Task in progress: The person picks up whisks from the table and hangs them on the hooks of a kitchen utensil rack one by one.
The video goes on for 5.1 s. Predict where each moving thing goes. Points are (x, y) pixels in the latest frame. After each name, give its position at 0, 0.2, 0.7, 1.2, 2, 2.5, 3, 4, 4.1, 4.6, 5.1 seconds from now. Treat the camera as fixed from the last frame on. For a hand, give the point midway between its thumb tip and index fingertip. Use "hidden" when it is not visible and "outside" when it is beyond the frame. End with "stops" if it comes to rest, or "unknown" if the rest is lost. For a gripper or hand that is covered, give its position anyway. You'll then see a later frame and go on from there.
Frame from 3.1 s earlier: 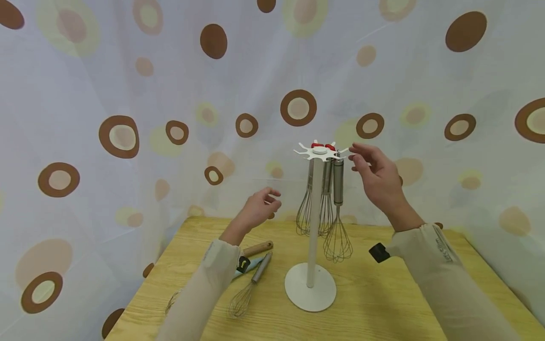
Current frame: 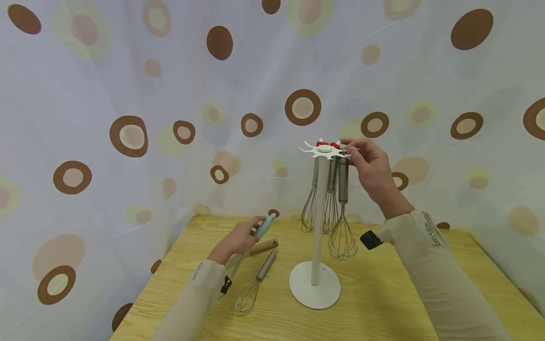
whisk with light blue handle: (248, 244) (253, 234) (267, 205) (278, 196) (282, 195) (290, 196) (300, 199) (304, 197) stops
left hand: (270, 224) (274, 212) (282, 181) (293, 168) (301, 166) (307, 169) (309, 176) (280, 254) (279, 257) stops

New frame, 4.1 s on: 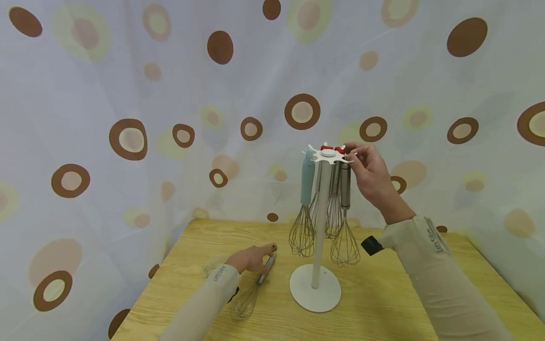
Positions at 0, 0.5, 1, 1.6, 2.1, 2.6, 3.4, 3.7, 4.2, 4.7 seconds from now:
small steel whisk: (257, 284) (258, 283) (258, 280) (263, 250) (276, 214) (290, 199) (296, 197) (298, 196) (304, 196) (308, 196)
left hand: (279, 260) (278, 265) (277, 263) (279, 230) (284, 196) (296, 183) (305, 180) (306, 180) (312, 181) (315, 182)

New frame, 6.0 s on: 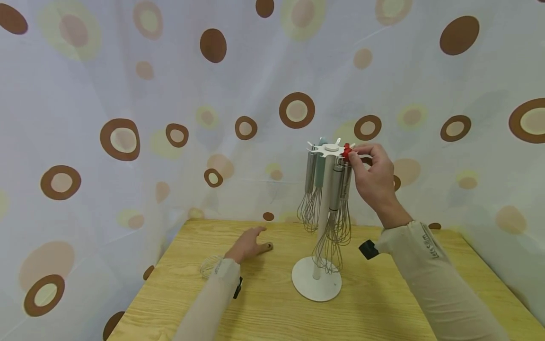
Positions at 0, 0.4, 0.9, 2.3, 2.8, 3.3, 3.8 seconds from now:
whisk with wooden handle: (241, 256) (241, 256) (242, 255) (258, 223) (273, 200) (289, 192) (295, 191)
left hand: (275, 234) (273, 237) (267, 246) (281, 201) (292, 176) (299, 164) (302, 162)

